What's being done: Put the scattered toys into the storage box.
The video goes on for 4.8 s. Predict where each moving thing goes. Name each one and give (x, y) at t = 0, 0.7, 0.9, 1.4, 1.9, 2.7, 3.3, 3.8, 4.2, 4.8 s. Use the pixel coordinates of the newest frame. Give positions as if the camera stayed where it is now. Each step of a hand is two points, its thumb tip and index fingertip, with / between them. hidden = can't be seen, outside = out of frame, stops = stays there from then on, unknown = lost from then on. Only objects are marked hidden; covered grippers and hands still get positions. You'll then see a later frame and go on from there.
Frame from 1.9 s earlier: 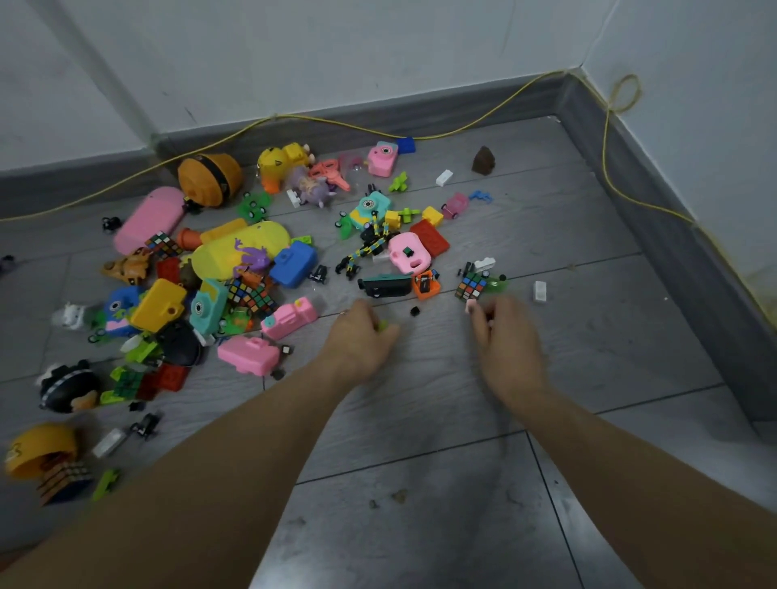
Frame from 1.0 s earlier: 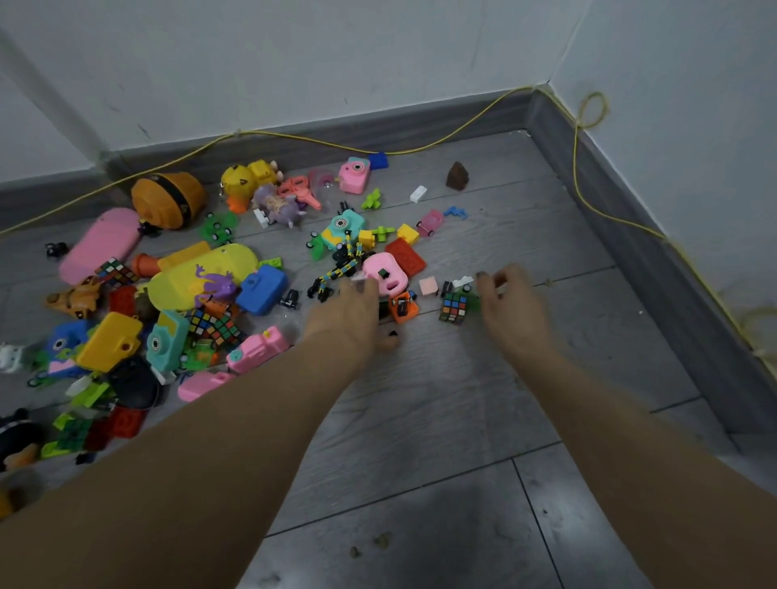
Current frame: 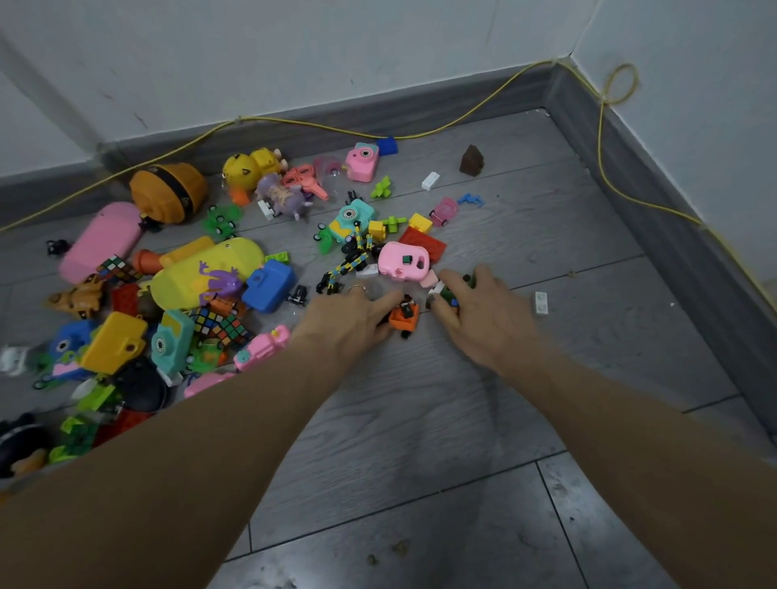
small puzzle cube: (448, 295) (429, 327) (429, 329) (366, 299) outside outside stops
black and teal toy vehicle: hidden hidden hidden (211, 312) outside outside stops
small orange toy: (404, 316) (392, 333) (378, 333) (229, 316) outside hidden hidden outside stops
left hand: (400, 312)/(402, 282) (396, 338)/(392, 299) (381, 340)/(370, 305) (225, 341)/(198, 306) unknown
right hand: (436, 293)/(446, 276) (422, 327)/(435, 310) (420, 327)/(437, 313) (327, 274)/(332, 288) unknown

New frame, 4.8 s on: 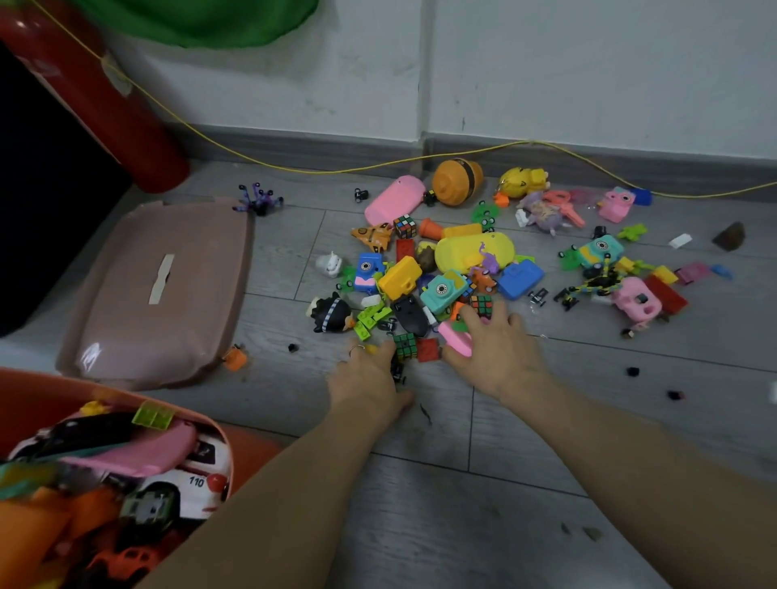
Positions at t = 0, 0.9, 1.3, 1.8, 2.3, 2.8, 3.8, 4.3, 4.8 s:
pink toy camera: (455, 339) (481, 352) (414, 243) (115, 471) (215, 463) stops
pink toy camera with blue trim: hidden (468, 304) (404, 171) (58, 509) (242, 502) stops
yellow round toy shell: hidden (400, 372) (345, 246) outside outside outside hidden hidden hidden
lime green brick: (351, 422) (351, 422) (351, 422) (351, 422) (351, 422) (351, 422) (362, 430) (387, 406) (410, 384)
mini puzzle cube: (406, 345) (406, 345) (406, 345) (406, 345) (406, 345) (406, 345) (406, 345) (413, 354) (482, 351)
left hand: (413, 391)/(389, 350) (407, 395)/(405, 363) (360, 278)/(356, 247) outside (172, 302)/(172, 302) (330, 355)/(323, 301) (363, 417)/(346, 404) (363, 413)/(362, 407) (416, 393)/(398, 364)
right hand: (443, 345)/(464, 313) (450, 293)/(465, 291) (386, 150)/(399, 173) outside (279, 319)/(303, 320) (449, 377)/(471, 320) (437, 323)/(432, 336) (404, 350)/(416, 333) (472, 325)/(472, 337)

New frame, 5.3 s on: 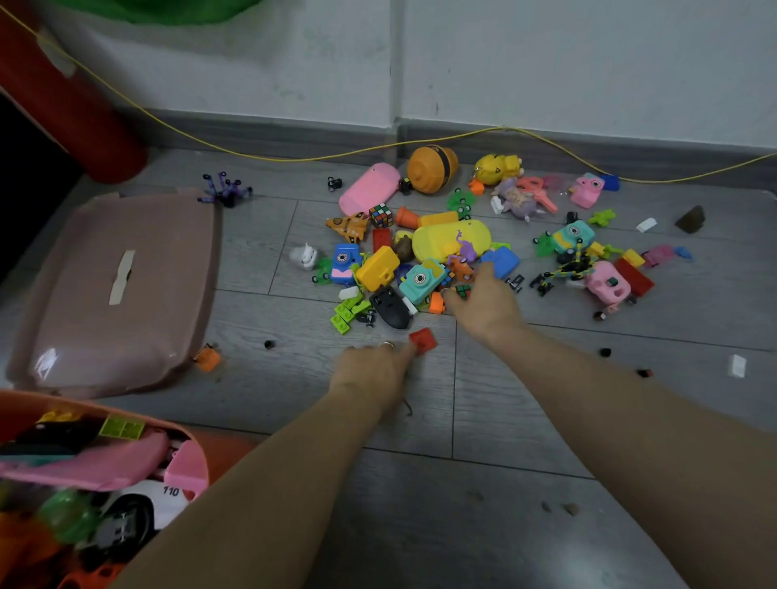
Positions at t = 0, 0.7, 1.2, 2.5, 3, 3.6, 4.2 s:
red square brick: (422, 340) (438, 343) (403, 323) hidden hidden hidden hidden
scrambled puzzle cube: (463, 291) (453, 305) (455, 298) (157, 544) stops
yellow toy camera: (376, 268) (376, 268) (376, 268) (376, 268) (376, 268) (382, 271) (366, 300)
teal toy camera: (420, 282) (420, 282) (420, 282) hidden (407, 286) (411, 309) (401, 316)
black toy skateboard: (390, 307) (390, 307) (390, 307) (390, 307) (390, 307) (392, 313) (379, 324)
left hand: (396, 365)/(409, 339) (438, 340)/(430, 308) (400, 333)/(387, 312) (298, 293)/(292, 255) (369, 338)/(358, 258) (361, 321)/(386, 245) (353, 332)/(355, 283)
right hand: (448, 288)/(473, 278) (436, 306)/(446, 288) (430, 297)/(439, 288) (375, 292)/(381, 258) (390, 310)/(392, 248) (390, 334)/(400, 265) (378, 336)/(392, 291)

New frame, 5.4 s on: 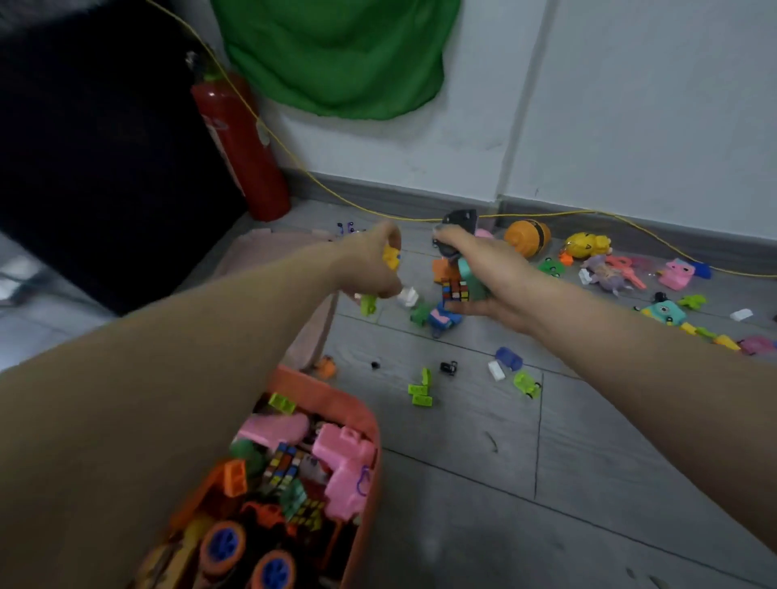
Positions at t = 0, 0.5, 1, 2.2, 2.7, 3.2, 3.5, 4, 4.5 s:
yellow toy camera: (391, 256) hidden hidden hidden hidden (119, 434) stops
teal toy camera: (471, 277) (383, 375) (273, 498) stops
black toy skateboard: (456, 231) (353, 360) (225, 518) (225, 518) (225, 518) (225, 518) (225, 518) hidden hidden
lime green brick piece: (421, 390) (421, 390) (421, 390) (434, 353) (439, 345) (290, 306) (155, 459) hidden hidden
bunch of blue, white and green bricks: (511, 369) (511, 369) (511, 369) (504, 352) (515, 363) (369, 276) hidden hidden hidden

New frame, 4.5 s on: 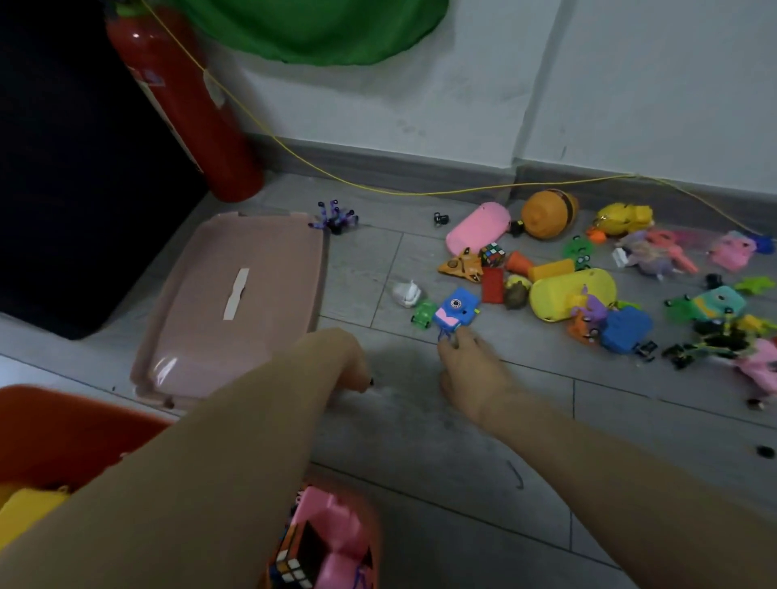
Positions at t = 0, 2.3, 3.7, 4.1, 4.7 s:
yellow toy skateboard: (572, 294) (572, 294) (552, 316) (561, 331) (647, 348)
blue boxy toy camera: (625, 328) hidden (658, 340) (676, 368) (642, 386)
small white toy: (406, 293) hidden (451, 324) (472, 343) (593, 373)
translucent green toy car: (424, 313) (424, 313) (451, 359) (488, 372) (592, 416)
translucent orange toy car: (582, 328) (582, 328) (582, 328) (582, 328) (591, 397)
left hand: (364, 375)/(334, 377) (131, 406)/(131, 394) (448, 334)/(448, 317) (480, 354)/(476, 334) (601, 386)/(593, 362)
right hand: (445, 371)/(440, 343) (243, 295)/(271, 351) (555, 342)/(581, 301) (573, 343)/(599, 334) (676, 343)/(695, 365)

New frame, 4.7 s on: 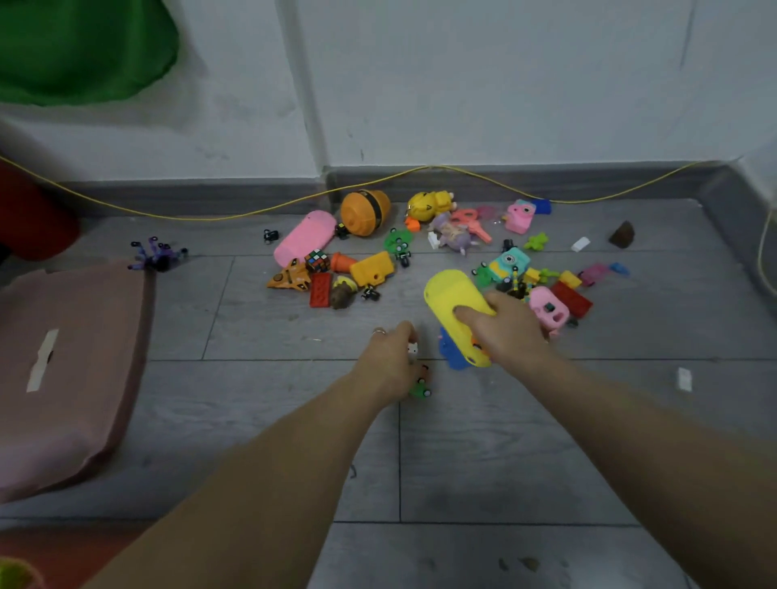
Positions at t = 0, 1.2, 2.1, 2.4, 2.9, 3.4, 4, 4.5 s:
yellow toy skateboard: (460, 316) (361, 288) outside outside hidden hidden hidden hidden
blue boxy toy camera: (454, 351) hidden outside hidden hidden hidden hidden hidden
small white toy: (413, 350) (279, 319) outside hidden hidden hidden hidden hidden
translucent green toy car: (420, 389) (274, 380) hidden hidden hidden hidden hidden hidden
translucent orange toy car: (421, 372) (298, 350) outside hidden hidden hidden hidden hidden
tiny black cube piece: hidden hidden hidden hidden hidden (601, 406) (608, 381) (614, 361)
tiny black cube piece: hidden hidden hidden hidden (551, 381) (551, 381) (583, 373) (613, 367)
small black wheeled piece: (510, 291) (510, 291) (510, 291) (510, 291) (510, 291) (510, 291) (487, 351) hidden
left hand: (416, 361)/(410, 340) (288, 348)/(286, 321) outside (245, 385)/(247, 375) (459, 439)/(460, 387) (491, 425)/(466, 361) (496, 378)/(468, 343) (501, 365)/(483, 340)
right hand: (456, 307)/(476, 323) (335, 287)/(355, 300) outside (308, 347)/(316, 354) (534, 442)/(543, 401) (593, 422)/(620, 400) (545, 377)/(544, 358) (606, 351)/(608, 354)

